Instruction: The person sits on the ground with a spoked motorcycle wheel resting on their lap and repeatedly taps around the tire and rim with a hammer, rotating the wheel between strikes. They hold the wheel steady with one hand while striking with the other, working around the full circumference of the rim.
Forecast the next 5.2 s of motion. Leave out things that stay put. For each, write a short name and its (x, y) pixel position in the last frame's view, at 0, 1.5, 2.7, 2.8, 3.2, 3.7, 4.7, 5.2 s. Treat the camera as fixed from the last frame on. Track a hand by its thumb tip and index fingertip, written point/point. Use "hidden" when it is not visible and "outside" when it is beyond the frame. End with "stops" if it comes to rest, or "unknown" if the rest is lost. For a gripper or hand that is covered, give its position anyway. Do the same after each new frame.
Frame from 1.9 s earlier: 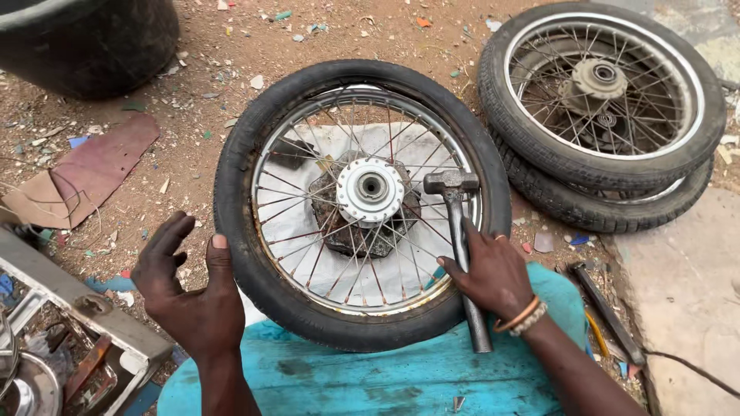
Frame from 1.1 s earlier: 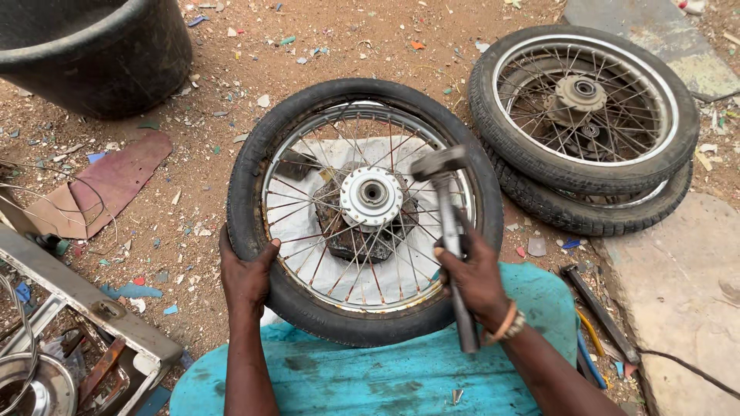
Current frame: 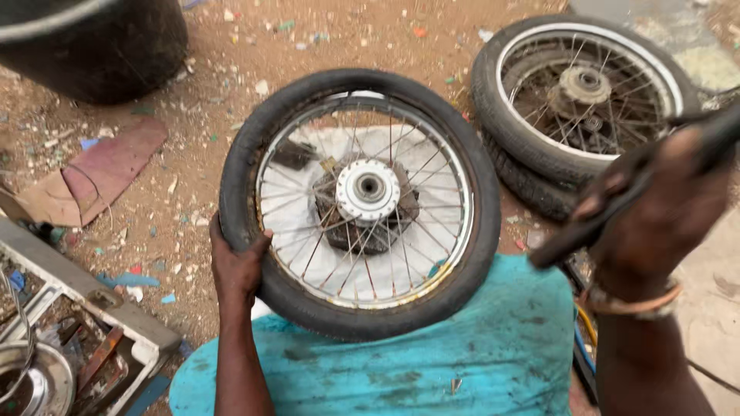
metal-handled hammer: (647, 185) (466, 226) (439, 236) (449, 240) (538, 196) (606, 201) (511, 231) (473, 237)
left hand: (272, 235)/(221, 211) (262, 237)/(205, 212) (277, 232)/(222, 209) (279, 235)/(224, 209) (274, 236)/(219, 214) (274, 236)/(225, 211) (267, 233)/(207, 212) (282, 248)/(222, 222)
right hand: (649, 159)/(650, 156) (438, 226)/(438, 228) (425, 238)/(433, 243) (438, 249)/(444, 252) (502, 228)/(507, 238) (575, 246)/(560, 243) (501, 257)/(503, 265) (453, 239)/(454, 231)

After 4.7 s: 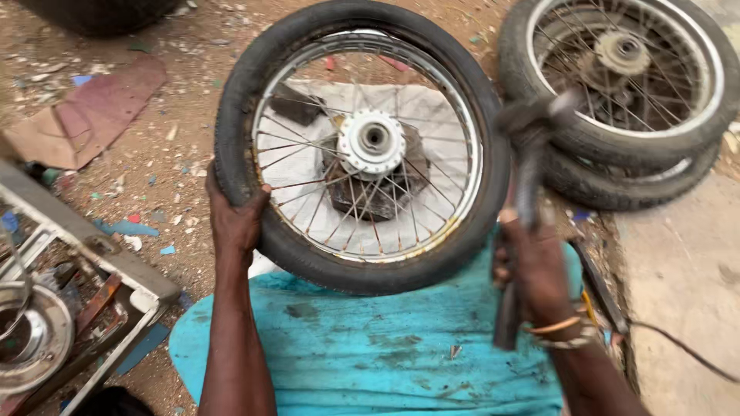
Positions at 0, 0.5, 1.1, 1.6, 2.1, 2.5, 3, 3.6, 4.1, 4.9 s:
metal-handled hammer: (524, 202) (484, 206) (510, 212) (482, 212) (447, 226) (603, 156) (660, 185) (504, 219) (606, 175) (440, 243)
left hand: (268, 188)/(206, 163) (283, 205)/(222, 174) (274, 159)/(223, 137) (272, 161)/(222, 136) (270, 164)/(218, 142) (272, 163)/(221, 140) (272, 165)/(226, 153) (269, 168)/(222, 149) (285, 179)/(230, 160) (285, 181)/(226, 151)
right hand: (510, 229)/(510, 237) (462, 207)/(464, 199) (503, 232)/(499, 231) (468, 227)/(470, 229) (437, 223)/(440, 233) (561, 197)/(550, 222) (593, 217)/(579, 211) (489, 248)/(481, 251) (587, 216)/(569, 220) (431, 255)/(436, 266)

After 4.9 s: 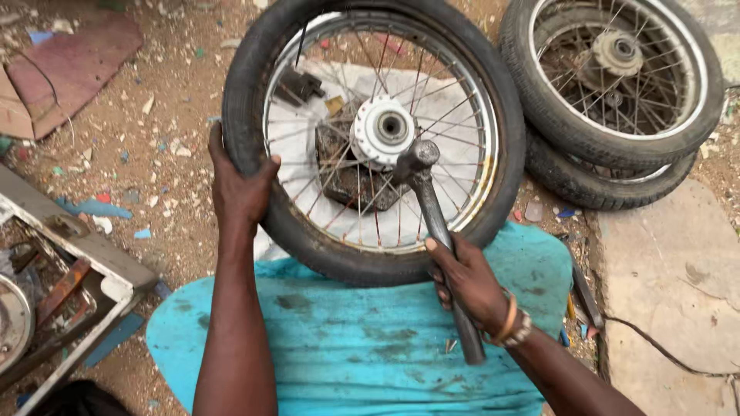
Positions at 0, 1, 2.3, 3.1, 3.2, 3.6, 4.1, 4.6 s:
metal-handled hammer: (438, 233) (471, 228) (487, 223) (479, 220) (454, 232) (454, 265) stops
left hand: (276, 163)/(211, 127) (277, 162)/(210, 143) (290, 165)/(226, 129) (293, 182)/(227, 156) (289, 183)/(224, 157) (263, 156)/(197, 130) (239, 186)/(143, 144) (273, 147)/(121, 76)
right hand: (429, 246)/(433, 256) (456, 240)/(457, 251) (486, 234)/(482, 249) (481, 240)/(467, 254) (459, 237)/(446, 254) (464, 253)/(473, 272) (480, 284)/(482, 277) (489, 270)/(495, 254)

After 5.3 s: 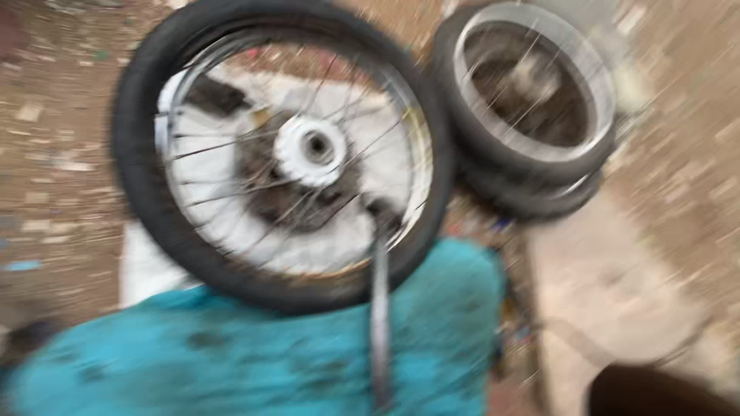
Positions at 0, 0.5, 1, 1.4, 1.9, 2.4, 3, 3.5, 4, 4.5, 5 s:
metal-handled hammer: (380, 295) (376, 288) (428, 242) (382, 245) (445, 214) (584, 191) (442, 237) (525, 210) (361, 294) (394, 247) (377, 246)
right hand: (475, 312)/(505, 268) (365, 329)/(388, 287) (411, 270)/(415, 256) (383, 253)/(391, 239) (417, 250)/(427, 232) (502, 241)/(510, 224) (416, 260)/(422, 255) (455, 259)/(463, 234) (372, 327)/(379, 295) (394, 259)/(401, 255) (395, 260)/(397, 240)

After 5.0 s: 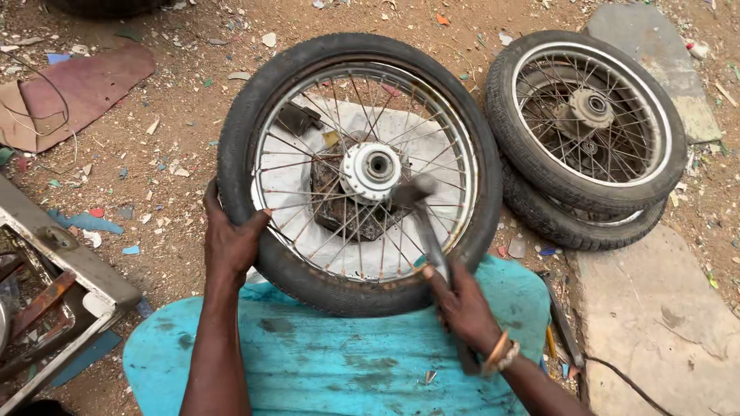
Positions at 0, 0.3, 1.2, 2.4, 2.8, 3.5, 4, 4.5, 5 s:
metal-handled hammer: (435, 257) (500, 247) (464, 269) (436, 275) (455, 255) (455, 285) (545, 221) (628, 206) (504, 245)
left hand: (268, 214)/(214, 179) (272, 213)/(210, 184) (271, 191)/(220, 149) (277, 192)/(222, 161) (276, 190)/(215, 166) (275, 194)/(219, 158) (281, 202)/(219, 166) (284, 213)/(220, 179) (285, 216)/(219, 188)
right hand: (449, 271)/(452, 254) (479, 273)/(481, 278) (452, 282)/(456, 283) (427, 292)/(430, 286) (444, 274)/(448, 275) (444, 292)/(449, 299) (502, 254)/(505, 251) (540, 247)/(537, 249) (491, 276)/(491, 281)

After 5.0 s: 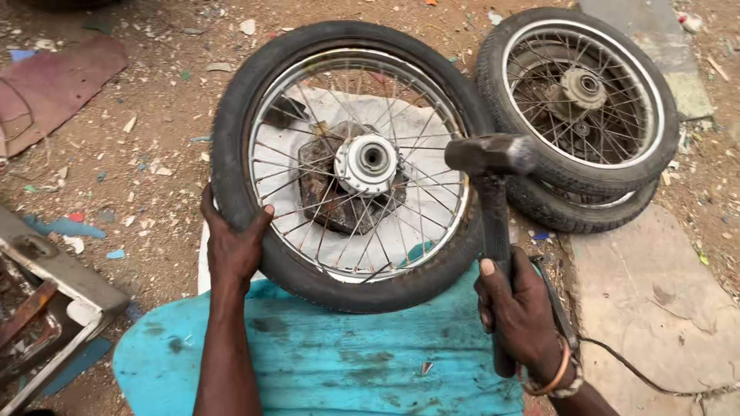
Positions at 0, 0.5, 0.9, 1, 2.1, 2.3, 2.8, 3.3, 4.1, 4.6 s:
metal-handled hammer: (495, 235) (538, 198) (438, 259) (444, 263) (454, 257) (540, 223) (493, 232) (435, 256) (566, 211) (462, 260)
left hand: (273, 212)/(204, 186) (269, 195)/(199, 168) (265, 189)/(196, 150) (266, 190)/(197, 153) (264, 199)/(203, 171) (269, 206)/(207, 179) (276, 214)/(208, 193) (269, 199)/(201, 173) (277, 212)/(210, 189) (278, 222)/(208, 203)
right hand: (482, 265)/(483, 270) (525, 250)/(519, 247) (435, 274)/(440, 281) (440, 278)/(444, 286) (452, 278)/(454, 281) (492, 260)/(493, 255) (490, 269)/(489, 269) (427, 271)/(435, 263) (513, 255)/(516, 251) (453, 289)/(461, 295)

